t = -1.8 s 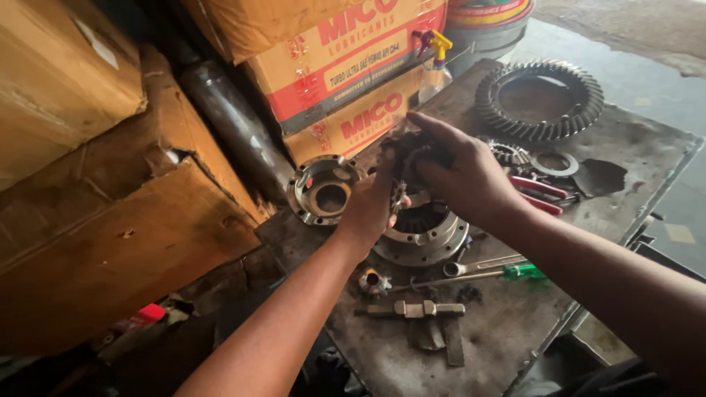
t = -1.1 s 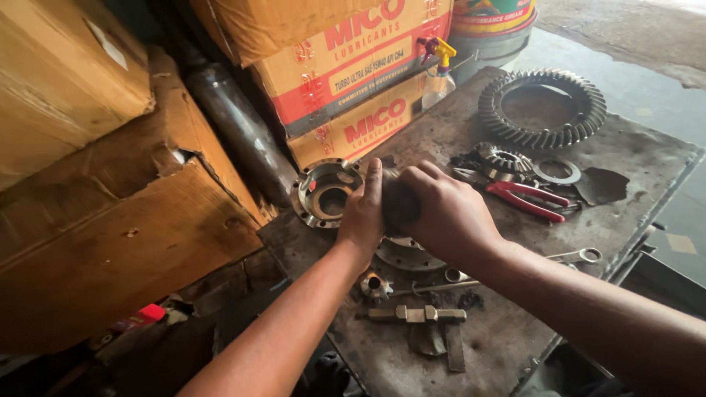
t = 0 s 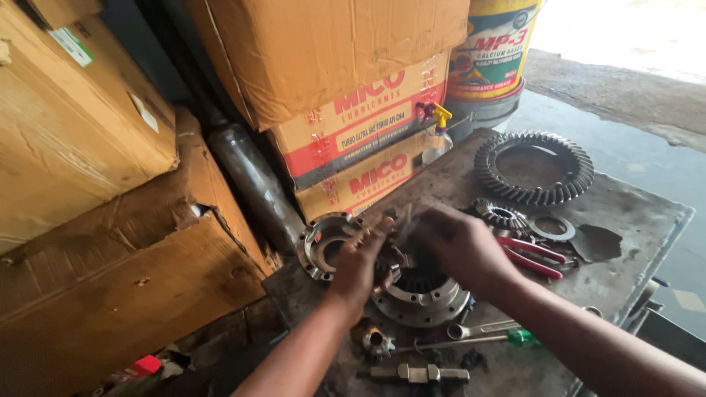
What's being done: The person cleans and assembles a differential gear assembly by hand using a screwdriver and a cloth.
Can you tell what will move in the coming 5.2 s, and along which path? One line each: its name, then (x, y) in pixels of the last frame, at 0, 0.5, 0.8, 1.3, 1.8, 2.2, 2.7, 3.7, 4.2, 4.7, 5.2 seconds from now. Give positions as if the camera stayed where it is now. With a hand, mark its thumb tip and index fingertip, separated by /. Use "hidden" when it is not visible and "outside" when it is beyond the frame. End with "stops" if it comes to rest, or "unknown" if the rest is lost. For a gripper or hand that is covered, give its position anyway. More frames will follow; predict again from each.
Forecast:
dark greasy cloth rag: (425, 229) (432, 224) (422, 243) (461, 174) (462, 120) (570, 130) (634, 91) (369, 192) (223, 182) (359, 90) (423, 185)
small steel pinion gear: (388, 265) (389, 270) (392, 277) (351, 213) (406, 190) (431, 157) (402, 293) hidden hidden hidden (347, 86)
green-handled screwdriver: hidden hidden hidden hidden hidden hidden hidden hidden hidden (232, 108) (365, 79)
left hand: (386, 224)/(395, 236) (378, 228)/(403, 259) (393, 234)/(405, 255) (369, 202)/(375, 212) (399, 141)/(416, 161) (498, 128)/(503, 148) (413, 293)/(405, 289) (260, 286)/(260, 281) (218, 233)/(214, 220) (225, 97)/(209, 70) (377, 100)/(357, 73)
right hand: (418, 234)/(412, 228) (423, 228)/(424, 215) (422, 251)/(414, 228) (455, 166)/(446, 166) (459, 113)/(446, 116) (553, 142)/(522, 113) (571, 117)/(543, 91) (345, 221)/(318, 174) (251, 177)/(261, 133) (305, 105)/(324, 83) (411, 204)/(411, 186)

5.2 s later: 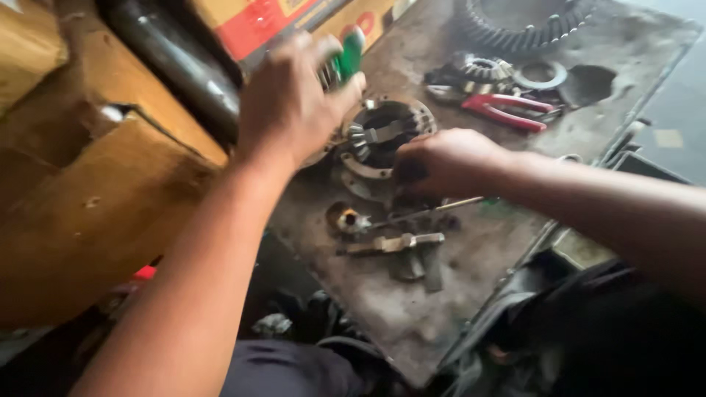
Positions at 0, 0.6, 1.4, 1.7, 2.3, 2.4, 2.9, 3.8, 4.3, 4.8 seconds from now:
dark greasy cloth rag: (413, 182) (473, 354) stops
small steel pinion gear: (329, 73) (378, 214) hidden hidden (420, 339) stops
green-handled screwdriver: (349, 64) (406, 221) (460, 203) (440, 232) (435, 241) (424, 245) (407, 242) (430, 245) (418, 252) (421, 237)
left hand: (362, 88)/(340, 58) (417, 207)/(404, 198) (436, 389)/(434, 368) (448, 363)/(432, 346) (428, 293)/(419, 287) (432, 294)/(418, 287) (428, 291)/(419, 282) (429, 299)/(421, 282) (430, 296)/(419, 274) (429, 288)/(422, 278)
right hand: (404, 199)/(404, 180) (439, 251)/(439, 229) (458, 199)/(462, 190) (439, 234)/(443, 223) (436, 253)/(432, 229) (423, 260)/(417, 237) (407, 252)/(410, 235) (423, 255)/(419, 230) (417, 270)/(410, 227) (417, 252)/(418, 226)

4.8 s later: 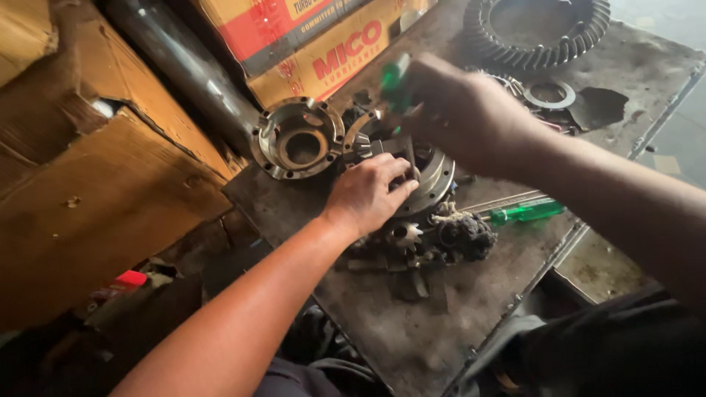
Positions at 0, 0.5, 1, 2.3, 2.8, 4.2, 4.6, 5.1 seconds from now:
green-handled screwdriver: (402, 110) (401, 123) (394, 122) (405, 111) (406, 123) (438, 86) (463, 74) (480, 69)
left hand: (414, 182)/(406, 172) (416, 180)/(403, 168) (413, 179)/(406, 174) (411, 179)/(403, 172) (389, 186)/(386, 177) (392, 186)/(403, 184) (404, 188)/(405, 198) (412, 208)/(408, 187)
right hand: (396, 129)/(398, 97) (397, 131)/(397, 109) (392, 123)/(390, 86) (395, 94)/(388, 37) (399, 101)/(394, 47) (453, 21)/outside outside outside

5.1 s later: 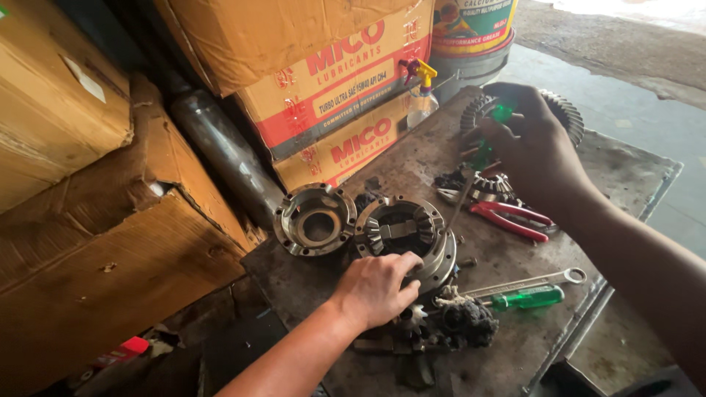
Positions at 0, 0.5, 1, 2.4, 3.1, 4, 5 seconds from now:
dark greasy cloth rag: (464, 320) (464, 320) (464, 320) (464, 320) (368, 227) (398, 248) (375, 274)
green-handled screwdriver: (472, 174) (430, 206) (426, 204) (464, 175) (449, 190) (429, 179) (422, 191)
left hand: (418, 284)/(415, 265) (410, 276)/(398, 262) (417, 280)/(414, 262) (428, 290)/(416, 274) (372, 210)/(359, 226) (406, 239)/(403, 233) (386, 278)/(388, 257)
right hand: (484, 125)/(490, 97) (430, 196)/(425, 160) (415, 182)/(418, 148) (477, 116)/(482, 95) (461, 128)/(466, 106) (446, 138)/(439, 147) (428, 161)/(421, 139)

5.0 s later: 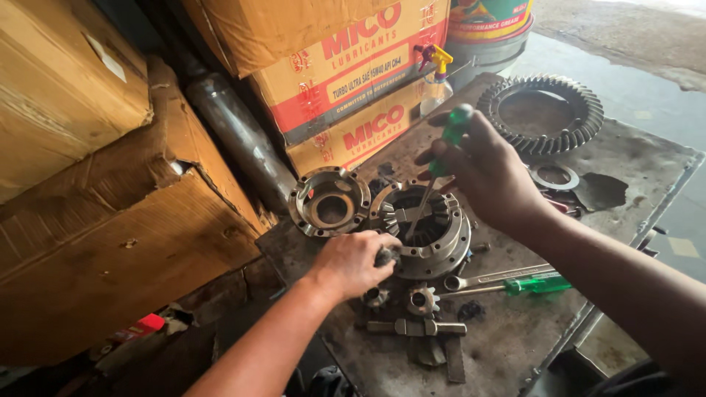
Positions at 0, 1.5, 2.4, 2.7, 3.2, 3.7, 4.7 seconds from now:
dark greasy cloth rag: (385, 258) (390, 259) (390, 257) (389, 257) (379, 244) (356, 259) (366, 231)
green-handled screwdriver: (434, 176) (422, 197) (403, 198) (414, 194) (455, 166) (459, 135) (370, 184)
left hand: (394, 265)/(396, 245) (403, 265)/(398, 251) (402, 265)/(398, 250) (400, 267)/(398, 251) (395, 230)/(394, 237) (376, 258)/(365, 255) (382, 223)/(371, 219)
right hand: (441, 146)/(433, 124) (420, 197)/(410, 189) (393, 197)/(393, 197) (408, 183)/(404, 188) (463, 140)/(449, 151) (467, 110)/(451, 119) (363, 191)/(359, 177)

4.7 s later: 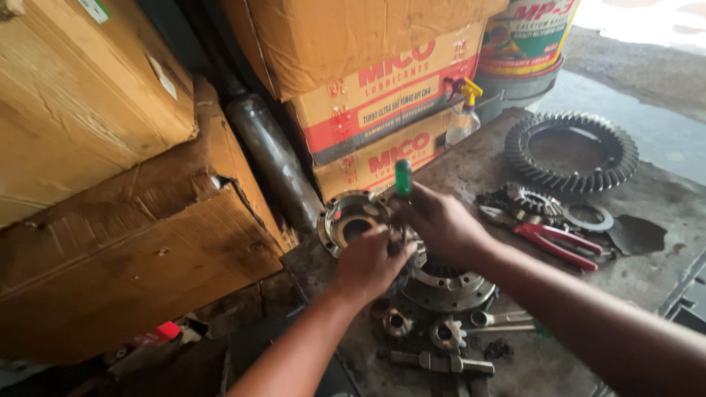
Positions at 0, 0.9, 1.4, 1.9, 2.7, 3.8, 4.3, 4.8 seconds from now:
dark greasy cloth rag: (397, 249) (393, 273) stops
right hand: (398, 210)/(393, 196) (389, 201)/(389, 169) (391, 203)/(399, 178) (396, 196)/(401, 176) (391, 205)/(406, 186) (396, 206)/(387, 172) (395, 197)/(390, 170) (391, 198)/(391, 168)

